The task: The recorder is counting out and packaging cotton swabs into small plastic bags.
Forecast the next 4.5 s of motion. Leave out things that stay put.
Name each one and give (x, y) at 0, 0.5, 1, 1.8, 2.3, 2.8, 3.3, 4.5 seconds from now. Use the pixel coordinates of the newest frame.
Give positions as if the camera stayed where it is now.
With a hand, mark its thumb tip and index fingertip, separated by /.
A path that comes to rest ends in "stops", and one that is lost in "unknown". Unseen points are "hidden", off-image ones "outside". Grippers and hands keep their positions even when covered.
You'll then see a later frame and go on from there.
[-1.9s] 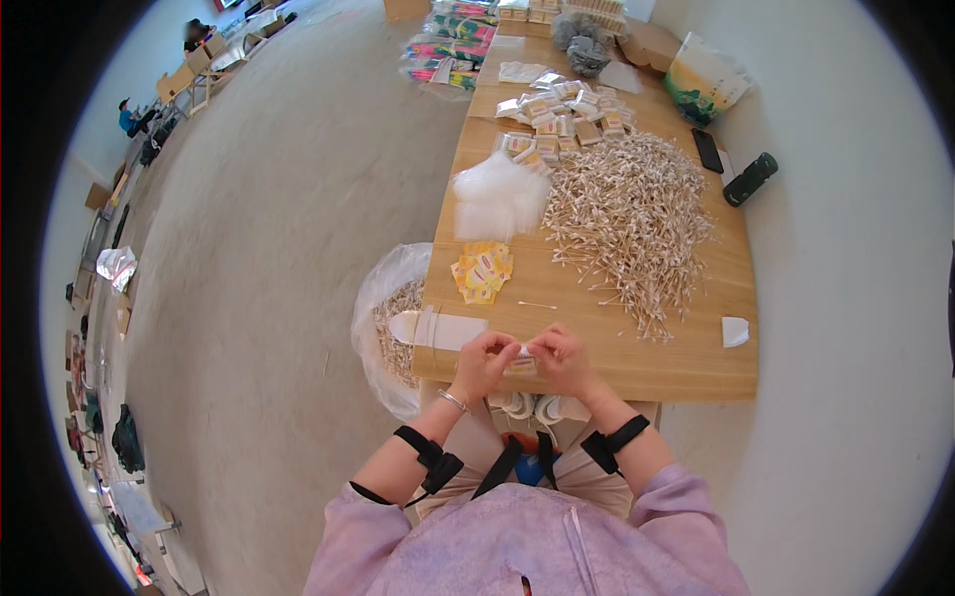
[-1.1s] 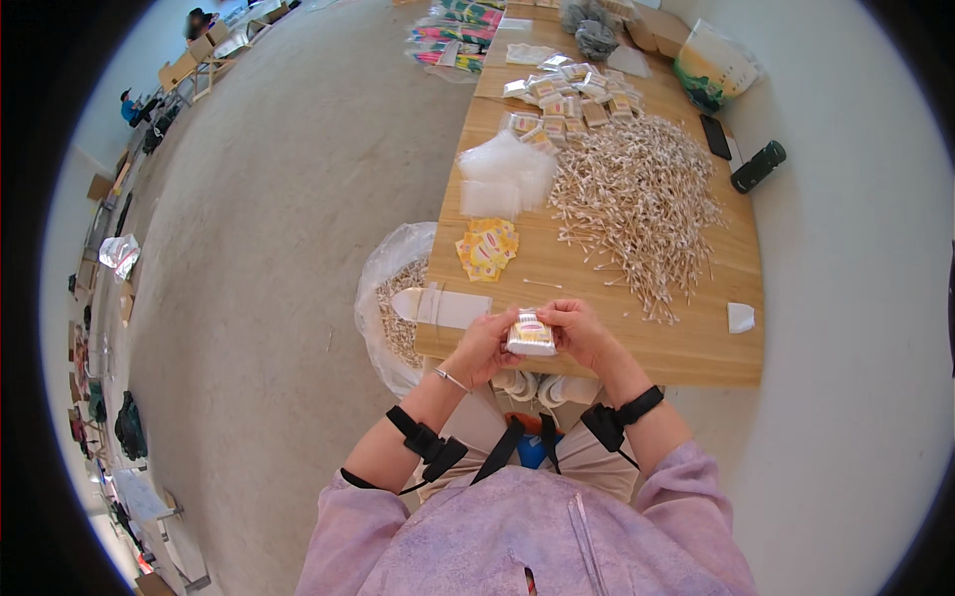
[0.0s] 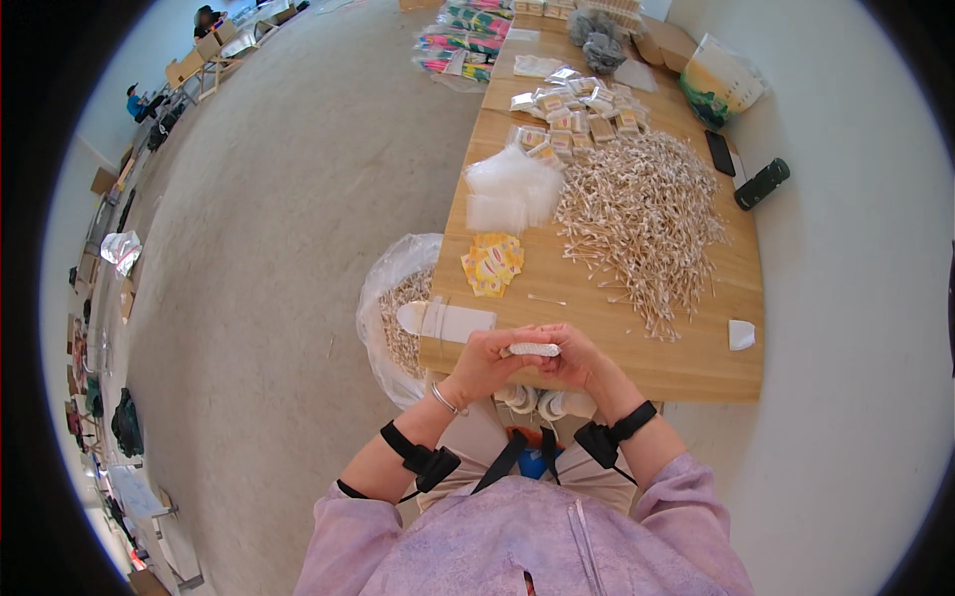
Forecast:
filled cotton swab packet with yellow label: (533, 350) (530, 329) (541, 365) (540, 363) (541, 367) (543, 357) (538, 358) hidden
left hand: (538, 367)/(546, 337) (509, 335)/(500, 307) (536, 369)/(537, 357) (530, 362)/(532, 355) (520, 378)/(534, 366) (524, 372)/(540, 356) (533, 362)/(533, 348) (486, 341)/(485, 350)
right hand: (530, 331)/(525, 336) (543, 314)/(543, 317) (547, 368)/(549, 359) (546, 367)/(545, 359) (556, 379)/(551, 364) (559, 373)/(551, 357) (551, 366)/(549, 353) (528, 221)/(536, 225)

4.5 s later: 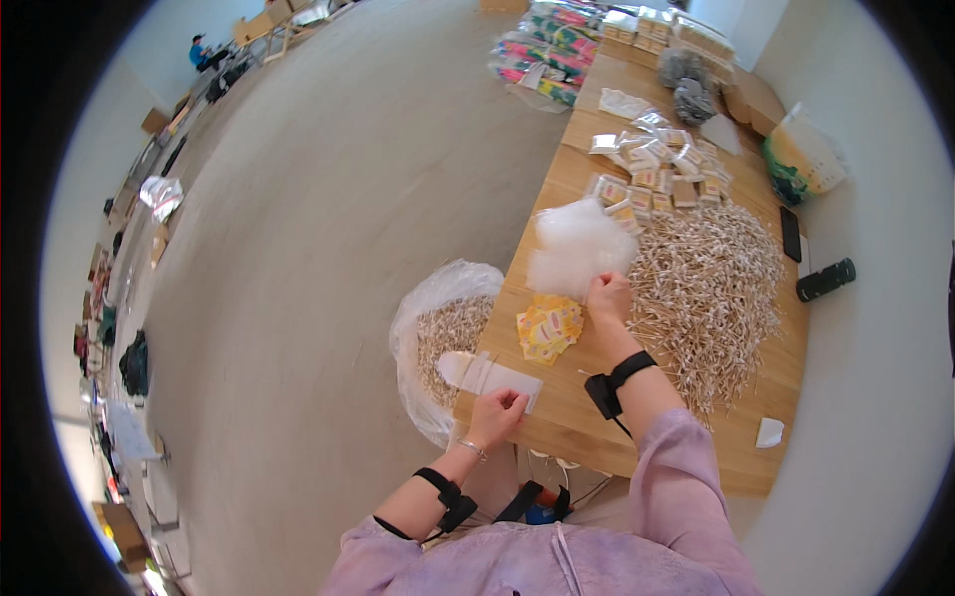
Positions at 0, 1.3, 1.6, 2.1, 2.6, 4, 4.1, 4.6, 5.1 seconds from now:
small empty clear plastic bag: (600, 268) (459, 367) (447, 377) (432, 357) (409, 344) (444, 360) (445, 362) (454, 366) (454, 366)
left hand: (525, 397)/(522, 404) (481, 389)/(475, 380) (443, 380)/(445, 378) (435, 374)/(427, 376) (423, 354)/(430, 360) (470, 383)/(449, 372) (462, 383)/(431, 373) (523, 378)/(521, 347) (595, 394)/(601, 383)
right hand: (591, 277)/(598, 282) (479, 371)/(487, 378) (457, 377)/(466, 384) (453, 373)/(452, 373) (437, 341)/(438, 340) (479, 351)/(479, 345) (493, 353)/(492, 345) (603, 388)/(611, 381) (644, 381)/(659, 366)

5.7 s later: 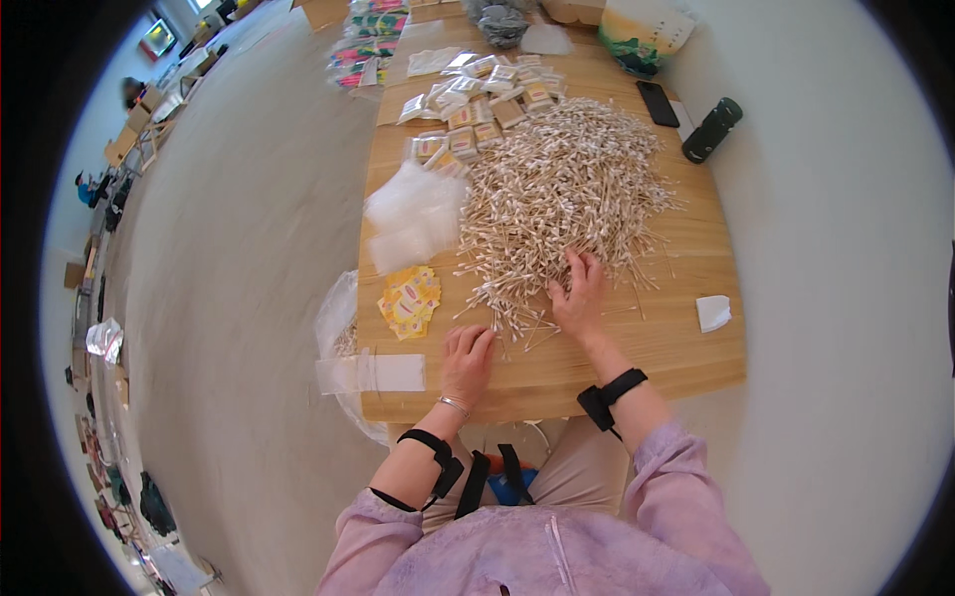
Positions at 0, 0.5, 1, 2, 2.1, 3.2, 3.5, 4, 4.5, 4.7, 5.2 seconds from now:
small bunch of cotton swabs: hidden hidden hidden (488, 327) (488, 326) (489, 350) (490, 336) (497, 333) (495, 341) (487, 339) (494, 346)
left hand: (491, 345)/(492, 333) (486, 343)/(486, 334) (473, 306)/(472, 295) (478, 333)/(476, 326) (477, 333)/(475, 327) (480, 356)/(479, 351) (468, 319)/(461, 305) (468, 330)/(466, 324) (481, 350)/(482, 339) (483, 347)/(474, 319) (486, 356)/(486, 340)
right hand: (552, 284)/(569, 250) (555, 292)/(555, 270) (561, 312)/(567, 295) (539, 321)/(537, 307) (538, 318)/(534, 304) (521, 305)/(522, 301) (514, 330)/(513, 313) (535, 327)/(531, 319) (547, 318)/(541, 312) (510, 335)/(502, 324) (565, 337)/(566, 333)

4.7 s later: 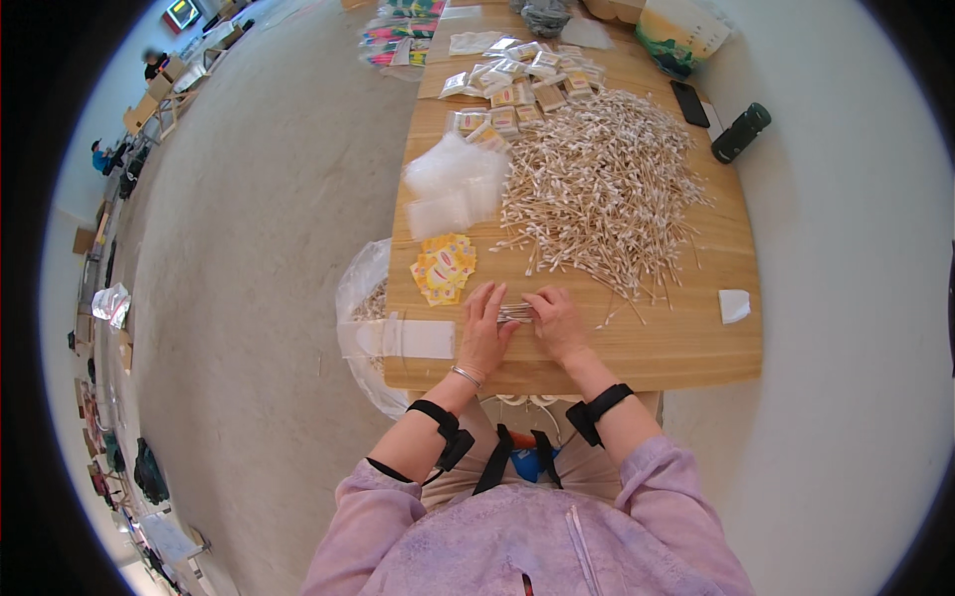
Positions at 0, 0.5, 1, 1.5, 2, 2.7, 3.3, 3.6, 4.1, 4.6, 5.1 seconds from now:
left hand: (511, 321)/(505, 291) (513, 330)/(515, 313) (510, 332)/(510, 305) (512, 330)/(508, 304) (511, 329)/(502, 298) (512, 332)/(489, 288) (476, 315)/(469, 288) (472, 309)/(469, 286) (481, 312)/(483, 293) (467, 307)/(474, 289) (460, 300)/(471, 287)
right hand: (538, 311)/(531, 300) (590, 318)/(592, 313) (524, 274)/(537, 265) (562, 270)/(565, 267) (535, 269)/(542, 264) (529, 297)/(532, 292) (492, 364)/(506, 310) (493, 362)/(504, 311) (524, 309)/(532, 282) (516, 319)/(530, 287) (505, 377)/(513, 369)

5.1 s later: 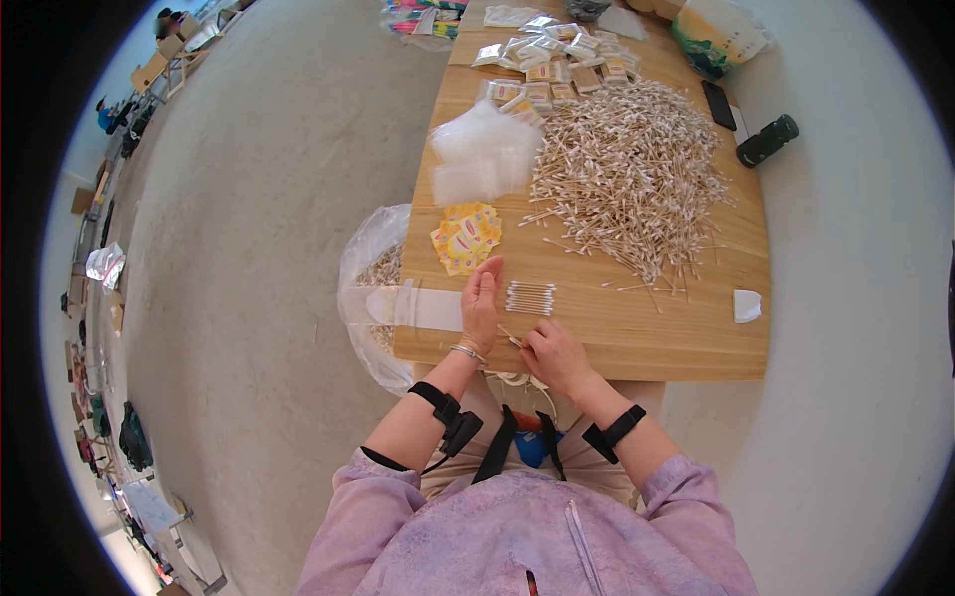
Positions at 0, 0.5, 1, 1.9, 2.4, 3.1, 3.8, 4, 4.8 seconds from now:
left hand: (485, 271)/(497, 258) (480, 275)/(491, 261) (498, 321)/(506, 278) (496, 306)/(496, 267) (515, 311)/(528, 291) (524, 308)/(526, 301) (497, 269)/(496, 248) (511, 276)/(513, 255) (486, 277)/(493, 261)
right hand: (523, 354)/(532, 347) (530, 331)/(542, 291) (549, 327)/(547, 316) (533, 324)/(538, 309) (554, 328)/(558, 316) (558, 330)/(560, 324) (549, 311)/(567, 282) (538, 300)/(557, 266) (522, 318)/(532, 279)

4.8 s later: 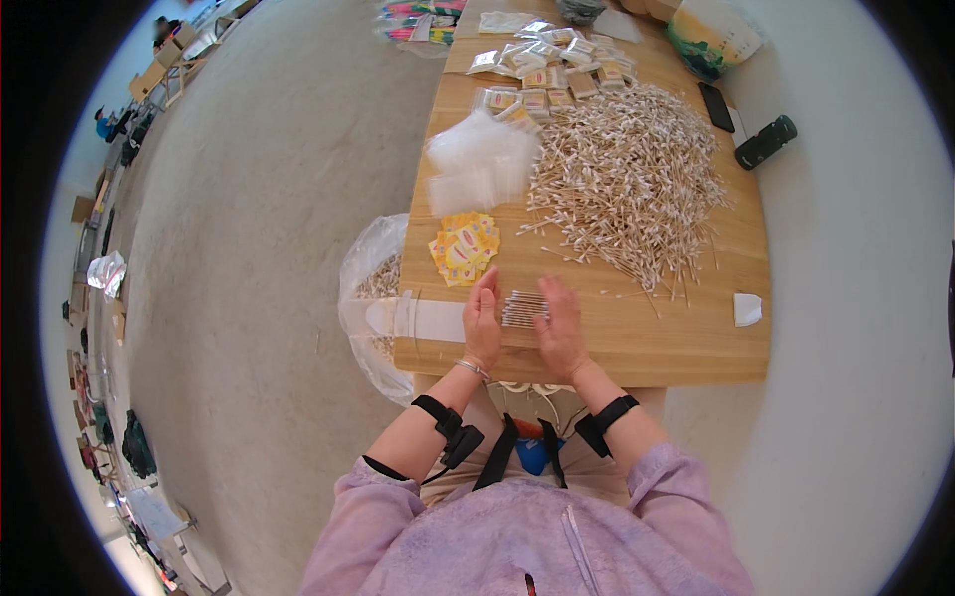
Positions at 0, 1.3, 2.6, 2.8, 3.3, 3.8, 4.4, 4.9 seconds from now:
left hand: (485, 286)/(492, 269) (499, 291)/(500, 271) (494, 282)/(505, 265) (492, 286)/(504, 269) (516, 356)/(515, 320) (527, 367)/(517, 321) (533, 357)/(515, 311) (530, 350)/(514, 304)
right hand: (523, 326)/(532, 286) (613, 287)/(622, 288) (538, 296)/(550, 265) (517, 339)/(537, 291) (510, 350)/(540, 290) unknown

